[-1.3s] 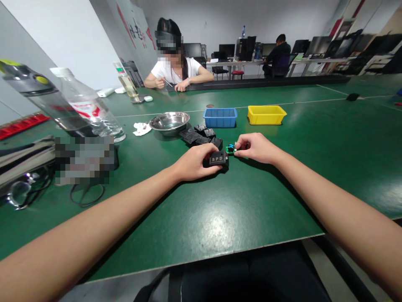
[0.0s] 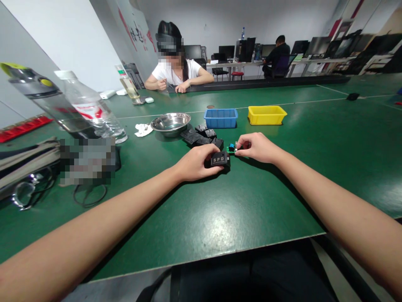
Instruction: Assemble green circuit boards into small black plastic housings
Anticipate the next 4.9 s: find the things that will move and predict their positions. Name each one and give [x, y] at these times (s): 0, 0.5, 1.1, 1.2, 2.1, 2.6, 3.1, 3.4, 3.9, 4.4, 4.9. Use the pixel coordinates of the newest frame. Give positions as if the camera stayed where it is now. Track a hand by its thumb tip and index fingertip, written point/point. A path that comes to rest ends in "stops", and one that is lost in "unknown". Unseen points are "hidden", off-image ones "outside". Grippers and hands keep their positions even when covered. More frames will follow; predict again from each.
black plastic housing marked SPD: [219, 159] [219, 159] [219, 159] [217, 157] [216, 146] [217, 147] stops
small green circuit board: [232, 149] [231, 149] [230, 147] [230, 147] [235, 138] [235, 144] [236, 149] [236, 151] stops
left hand: [221, 168]/[219, 159] [221, 168]/[219, 160] [221, 168]/[217, 159] [219, 167]/[215, 158] [219, 156]/[217, 143] [219, 156]/[222, 138] [218, 153]/[222, 141] [221, 155]/[221, 142] [223, 155]/[224, 142] stops
right hand: [235, 154]/[237, 152] [235, 154]/[238, 152] [232, 151]/[236, 151] [231, 150]/[236, 150] [238, 143]/[242, 144] [238, 147]/[242, 148] [239, 151]/[240, 151] [240, 153]/[241, 152] [240, 158]/[242, 157] stops

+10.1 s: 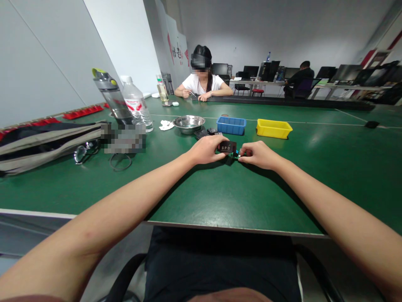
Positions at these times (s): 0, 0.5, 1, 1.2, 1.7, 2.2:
black plastic housing marked SPD: [227, 147] [228, 147] [228, 147] [228, 147] [228, 148] [231, 158]
small green circuit board: [236, 155] [236, 155] [236, 154] [237, 154] [238, 153] [240, 140]
left hand: [224, 154]/[228, 145] [224, 154]/[228, 145] [224, 154]/[228, 145] [224, 154]/[228, 146] [224, 154]/[228, 145] [233, 167]/[225, 161]
right hand: [239, 160]/[241, 159] [239, 160]/[241, 159] [239, 159]/[241, 158] [239, 159]/[241, 158] [240, 157]/[241, 156] [243, 146]/[245, 146]

